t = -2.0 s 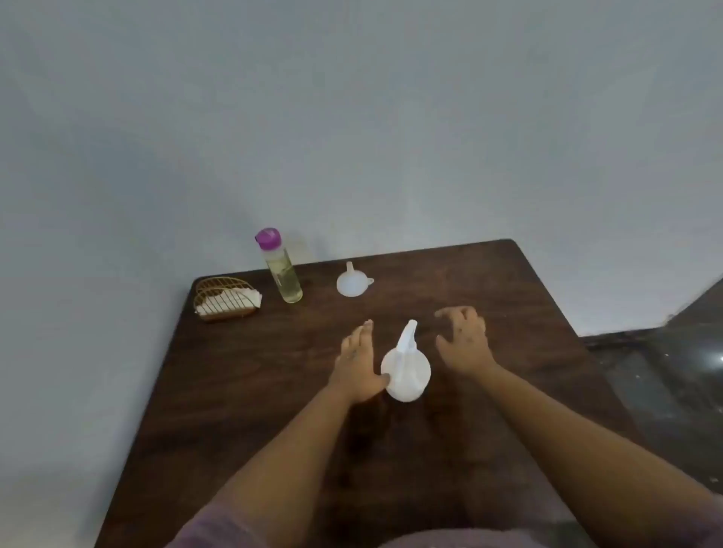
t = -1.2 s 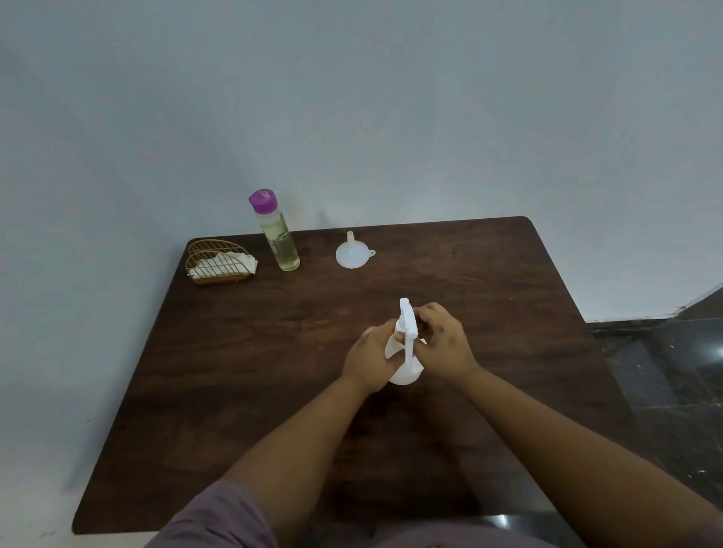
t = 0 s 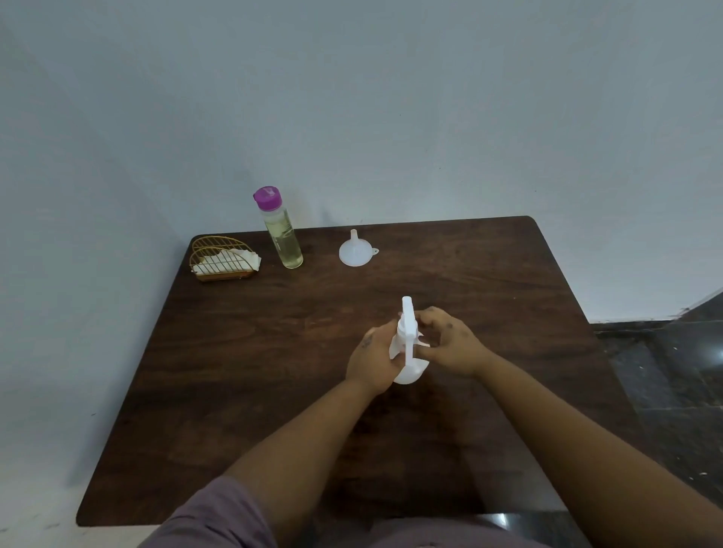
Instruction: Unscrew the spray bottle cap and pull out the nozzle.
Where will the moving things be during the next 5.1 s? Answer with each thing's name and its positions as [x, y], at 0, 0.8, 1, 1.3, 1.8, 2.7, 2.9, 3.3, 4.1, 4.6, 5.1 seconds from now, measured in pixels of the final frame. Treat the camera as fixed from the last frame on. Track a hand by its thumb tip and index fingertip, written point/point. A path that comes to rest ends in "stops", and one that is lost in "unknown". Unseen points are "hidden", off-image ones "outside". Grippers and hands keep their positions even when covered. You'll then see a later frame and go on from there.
white spray nozzle with tube: [408, 323] [408, 322] [405, 323] [407, 326] [406, 324] [416, 319] [415, 297] [449, 259] [442, 287] [471, 317] [582, 316]
left hand: [411, 346]/[406, 324] [416, 346]/[412, 328] [414, 347]/[410, 329] [414, 347]/[410, 334] [409, 347]/[404, 330] [411, 348]/[401, 324] [415, 351]/[402, 327] [408, 354]/[399, 323] [405, 357]/[395, 323] [411, 360]/[397, 323] [416, 294]/[418, 292]
right hand: [407, 345]/[404, 320] [410, 337]/[416, 307] [405, 340]/[405, 321] [393, 339]/[399, 318] [392, 337]/[399, 316] [402, 331]/[407, 309] [406, 313]/[416, 293] [434, 276]/[446, 260] [427, 294]/[446, 267] [447, 318]/[473, 301] [539, 307]/[542, 297]

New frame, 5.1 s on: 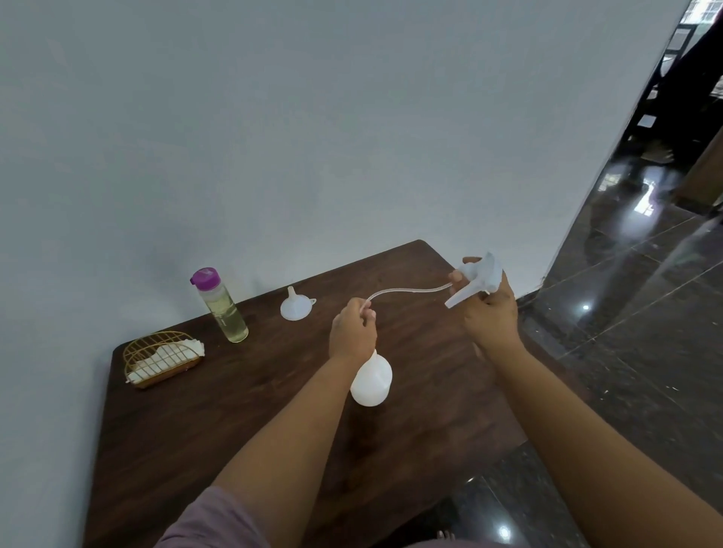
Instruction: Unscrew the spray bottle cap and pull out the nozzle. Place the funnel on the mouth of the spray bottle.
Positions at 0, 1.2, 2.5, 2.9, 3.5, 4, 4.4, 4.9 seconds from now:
white spray nozzle with tube: [480, 276] [455, 357] [449, 378] stops
white plastic funnel: [296, 306] [296, 306] [296, 306] [297, 307] [298, 307] [325, 309] [337, 312] [355, 318]
left hand: [369, 309]/[369, 308] [384, 306]/[372, 295] [287, 314]/[276, 311] unknown
right hand: [455, 276]/[454, 268] [447, 363]/[444, 350] [333, 297]/[328, 294] unknown

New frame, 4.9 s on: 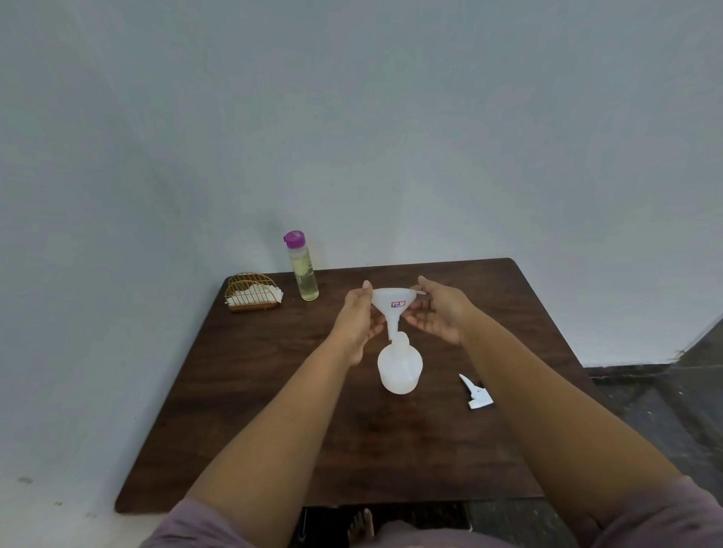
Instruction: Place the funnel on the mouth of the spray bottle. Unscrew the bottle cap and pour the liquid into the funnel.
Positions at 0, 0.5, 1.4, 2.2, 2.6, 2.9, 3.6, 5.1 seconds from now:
white plastic funnel: [393, 304] [399, 308] [401, 323] [401, 325] [400, 325] [400, 325] [400, 326] hidden
left hand: [369, 285]/[377, 294] [380, 307]/[387, 306] [380, 320]/[386, 320] [379, 317]/[383, 316] [379, 317]/[381, 316] [377, 318]/[381, 318] [357, 314]/[342, 313] [304, 257]/[292, 246]
right hand: [417, 282]/[409, 293] [421, 298]/[412, 298] [421, 314]/[413, 316] [422, 311]/[414, 314] [420, 311]/[414, 314] [419, 313]/[414, 315] [423, 304]/[421, 312] [280, 244]/[304, 234]

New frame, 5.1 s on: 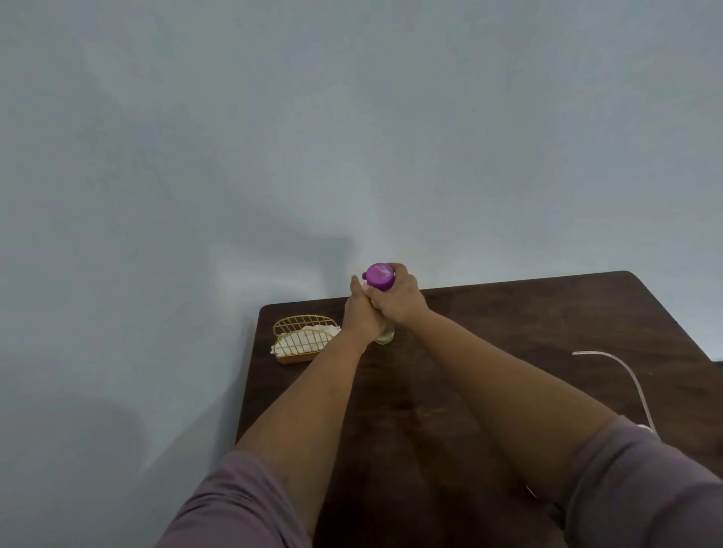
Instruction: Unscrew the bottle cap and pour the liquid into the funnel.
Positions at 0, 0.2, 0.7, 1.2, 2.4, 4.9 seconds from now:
clear bottle of yellow liquid: [383, 316] [384, 313] [405, 362] [462, 525] [448, 525] [451, 522]
purple bottle cap: [380, 276] [382, 274] [410, 323] [469, 487] hidden outside
left hand: [394, 300]/[367, 278] [385, 306]/[374, 282] [412, 356]/[391, 323] [483, 504]/[456, 457] [468, 508]/[449, 473] [459, 513]/[447, 468]
right hand: [362, 286]/[389, 264] [368, 287]/[391, 268] [394, 337]/[414, 307] [444, 493]/[452, 431] [423, 501]/[437, 478] [428, 526]/[444, 464]

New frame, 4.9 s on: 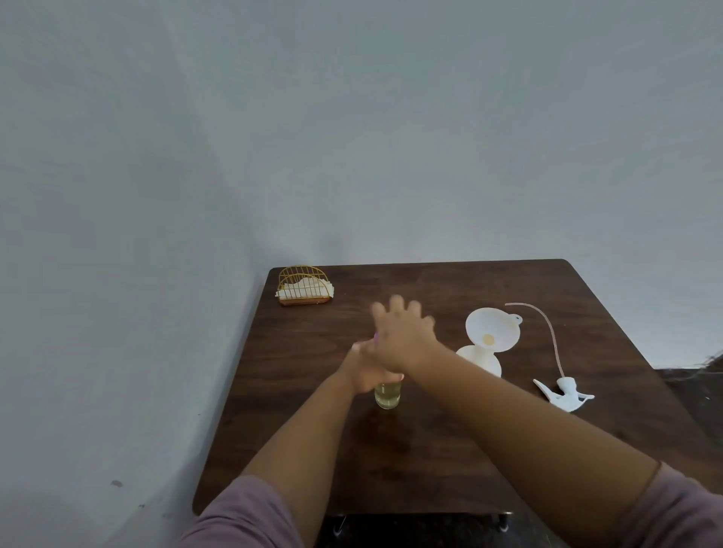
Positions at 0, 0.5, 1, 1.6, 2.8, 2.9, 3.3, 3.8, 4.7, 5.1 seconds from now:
clear bottle of yellow liquid: [387, 381] [386, 381] [386, 382] [386, 380] [385, 373] [385, 373] [391, 374] [397, 376] [476, 428] [553, 429]
purple bottle cap: [380, 337] hidden hidden [378, 343] [395, 332] [405, 330] [485, 380] [544, 424] stops
left hand: [392, 371]/[390, 349] [399, 380]/[396, 354] [396, 375]/[394, 352] [409, 377]/[395, 351] [397, 380]/[393, 355] [400, 379]/[394, 350] [410, 376]/[397, 351] [415, 381]/[401, 360] [507, 438]/[484, 409] [581, 428]/[548, 394]
right hand: [362, 344]/[378, 318] [359, 329]/[378, 314] [359, 328]/[375, 320] [397, 366]/[364, 345] [381, 350]/[378, 321] [386, 343]/[394, 323] [459, 382]/[491, 372] [525, 430]/[554, 412] [462, 447]/[478, 407] [529, 413]/[546, 387]

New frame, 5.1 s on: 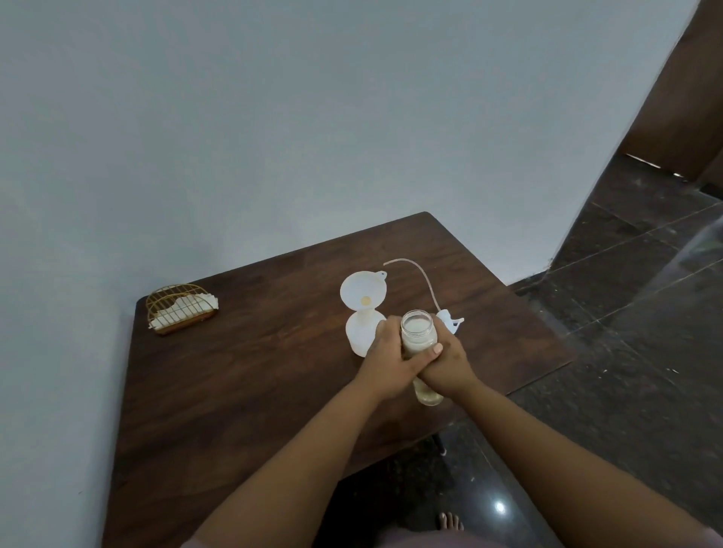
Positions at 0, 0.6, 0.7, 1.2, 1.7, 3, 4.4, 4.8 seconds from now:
clear bottle of yellow liquid: [423, 357] [425, 279] [420, 271] [410, 257] [410, 257] [400, 249] stops
left hand: [439, 348]/[414, 329] [393, 315]/[336, 281] [395, 303]/[334, 279] [384, 299]/[344, 282] [385, 300]/[341, 280] stops
right hand: [403, 352]/[411, 324] [419, 298]/[413, 272] [416, 289]/[409, 264] [398, 275]/[386, 250] [391, 279]/[379, 255] [383, 273]/[368, 249] [385, 268]/[367, 248] [384, 267]/[365, 249]

